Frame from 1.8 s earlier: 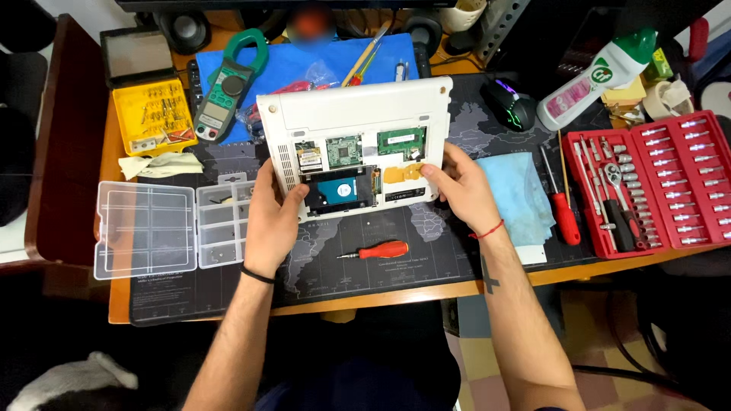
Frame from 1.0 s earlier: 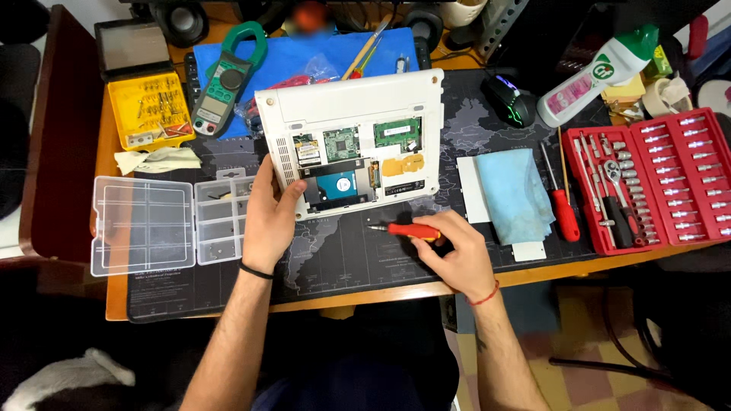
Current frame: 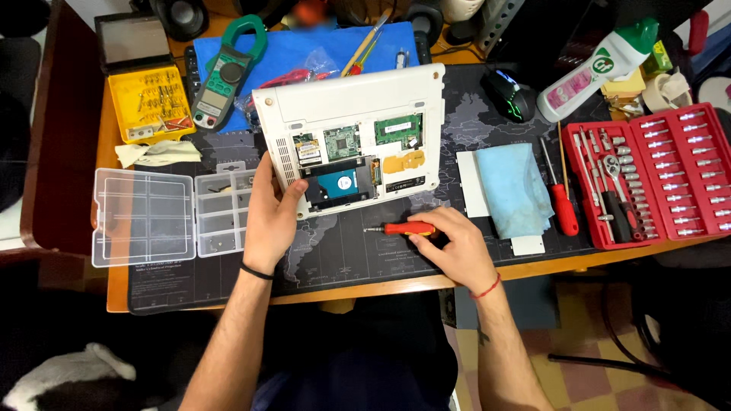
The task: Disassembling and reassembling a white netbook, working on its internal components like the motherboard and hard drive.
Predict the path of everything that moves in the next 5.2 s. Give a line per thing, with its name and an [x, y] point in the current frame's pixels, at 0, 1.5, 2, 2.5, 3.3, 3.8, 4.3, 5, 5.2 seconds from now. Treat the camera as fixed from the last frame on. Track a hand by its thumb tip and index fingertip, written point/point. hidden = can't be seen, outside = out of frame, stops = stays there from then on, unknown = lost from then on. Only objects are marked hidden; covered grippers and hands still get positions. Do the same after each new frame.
white netbook: [351, 140] [366, 188] stops
small red and yellow screwdriver: [404, 228] [443, 223] [440, 223] [447, 219] [435, 222] [436, 218] [358, 227] stops
left hand: [304, 170]/[268, 145] [321, 200]/[290, 179] [309, 202]/[287, 181] [320, 223]/[326, 213] [362, 255]/[361, 255] [359, 255]/[355, 260] [254, 225]/[256, 220] [240, 199]/[244, 195] [239, 201]/[242, 188]
right hand: [411, 235]/[408, 219] [455, 228]/[447, 218] [453, 230]/[445, 219] [460, 225]/[453, 213] [447, 233]/[442, 217] [443, 227]/[444, 213] [351, 238]/[362, 218] [354, 235]/[364, 217] [356, 236]/[368, 218]

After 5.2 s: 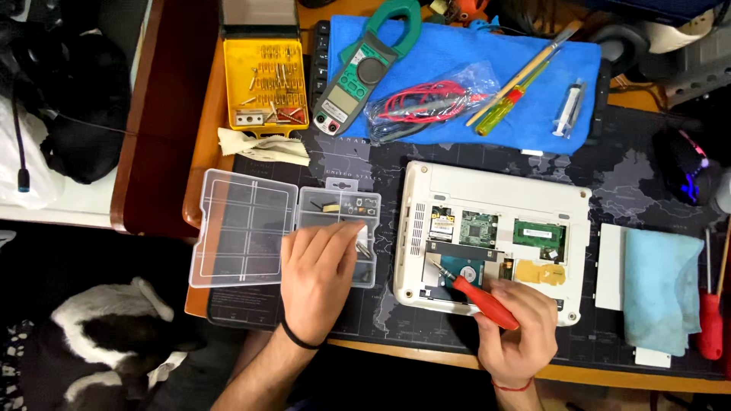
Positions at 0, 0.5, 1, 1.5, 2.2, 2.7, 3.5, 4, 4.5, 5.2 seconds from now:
small red and yellow screwdriver: [479, 297] [497, 296] [577, 305] [596, 284] [594, 248] [598, 261] [556, 307] [551, 314] [557, 315] [557, 322]
left hand: [351, 233]/[361, 223] [356, 235]/[368, 233] [370, 255]/[387, 254] [486, 312]/[476, 263] [480, 311]/[462, 246] [480, 310]/[463, 241] [480, 309]/[467, 253] stops
right hand: [480, 314]/[497, 294] [496, 313]/[516, 293] [591, 324]/[599, 299] [613, 287]/[624, 255] [620, 246]/[612, 215] [606, 268]/[632, 227] [556, 310]/[554, 285] [532, 317]/[548, 303] [537, 316]/[560, 307] [571, 327]/[551, 321]

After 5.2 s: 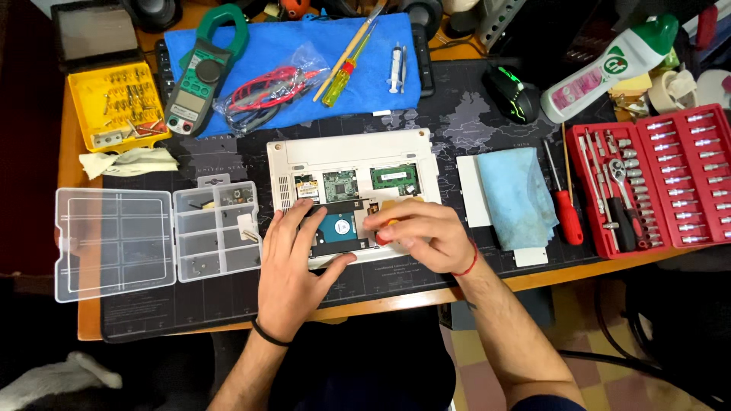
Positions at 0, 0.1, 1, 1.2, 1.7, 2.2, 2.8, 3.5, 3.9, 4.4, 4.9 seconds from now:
right hand: [397, 236]/[377, 235] [388, 256]/[386, 235] [397, 233]/[381, 226] [404, 226]/[382, 229] [393, 232]/[386, 225] [395, 231]/[381, 226] [386, 250]/[385, 226] [398, 234]/[376, 221] [396, 251]/[382, 225] [384, 240]/[380, 218] [386, 235]/[381, 217]

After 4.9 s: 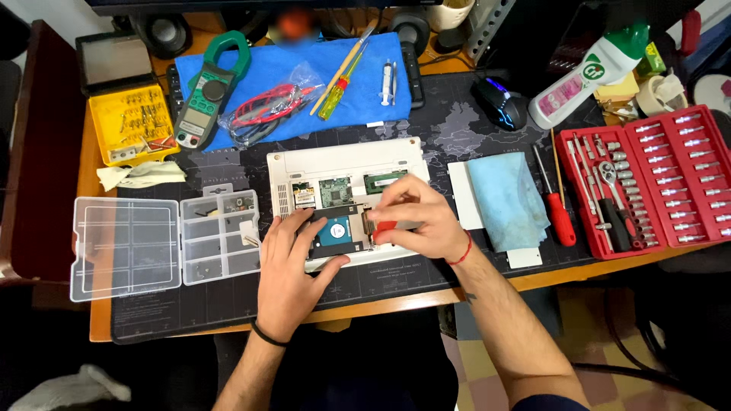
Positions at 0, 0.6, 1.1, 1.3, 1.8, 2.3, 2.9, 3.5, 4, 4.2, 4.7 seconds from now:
small red and yellow screwdriver: [383, 232] [380, 231] [378, 233] [383, 233] [383, 234] [383, 236] [382, 234] [391, 215] [398, 207] [397, 209] [396, 202]
left hand: [348, 256]/[324, 220] [346, 256]/[324, 222] [346, 256]/[326, 222] [346, 256]/[325, 223] [346, 255]/[323, 222] [346, 256]/[325, 224] [346, 256]/[325, 224] [351, 249]/[355, 243] [368, 243]/[366, 246] [369, 242]/[363, 246] [335, 241]/[342, 242]
right hand: [376, 236]/[371, 217] [381, 232]/[373, 219] [380, 228]/[375, 222] [387, 232]/[381, 224] [397, 225]/[376, 226] [389, 230]/[372, 224] [379, 236]/[369, 221] [399, 204]/[383, 190] [403, 198]/[390, 184] [401, 201]/[390, 186] [404, 192]/[398, 172]

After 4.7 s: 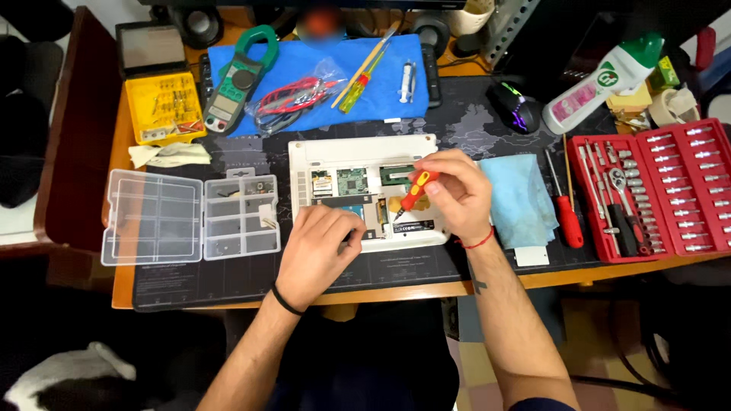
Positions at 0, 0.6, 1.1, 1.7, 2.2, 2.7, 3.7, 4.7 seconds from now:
small red and yellow screwdriver: [415, 193] [376, 183] [377, 183] [382, 173] [370, 184] [317, 172] [311, 184] [311, 189]
left hand: [353, 228]/[360, 229] [287, 223]/[286, 214] [234, 207]/[234, 196] [243, 198]/[251, 191] [297, 225]/[301, 212] [301, 224]/[303, 207] stops
right hand: [423, 183]/[418, 165] [383, 182]/[390, 161] [382, 189]/[401, 170] [388, 183]/[406, 157] [373, 190]/[384, 168] [319, 180]/[310, 155] [312, 185]/[302, 169] [304, 194]/[299, 176]

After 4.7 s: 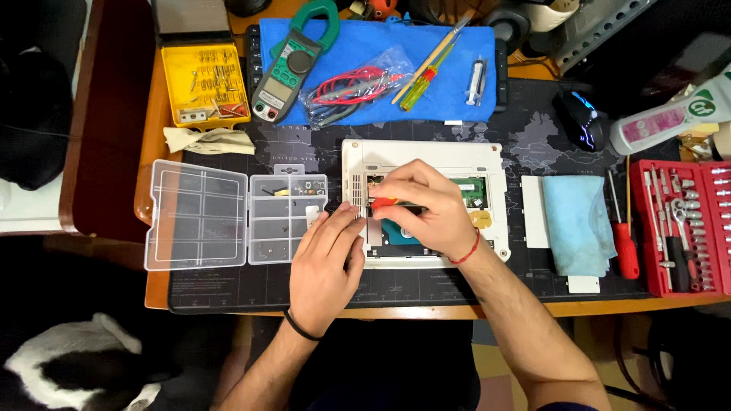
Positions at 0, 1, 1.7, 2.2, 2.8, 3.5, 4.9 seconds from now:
small red and yellow screwdriver: [383, 204] [384, 203] [387, 200] [387, 203] [384, 201] [404, 219] [395, 231]
right hand: [374, 209]/[372, 190] [377, 206]/[371, 195] [378, 202]/[371, 183] [382, 202]/[370, 189] [380, 199]/[365, 183] [407, 218]/[397, 188] [392, 232]/[387, 207]

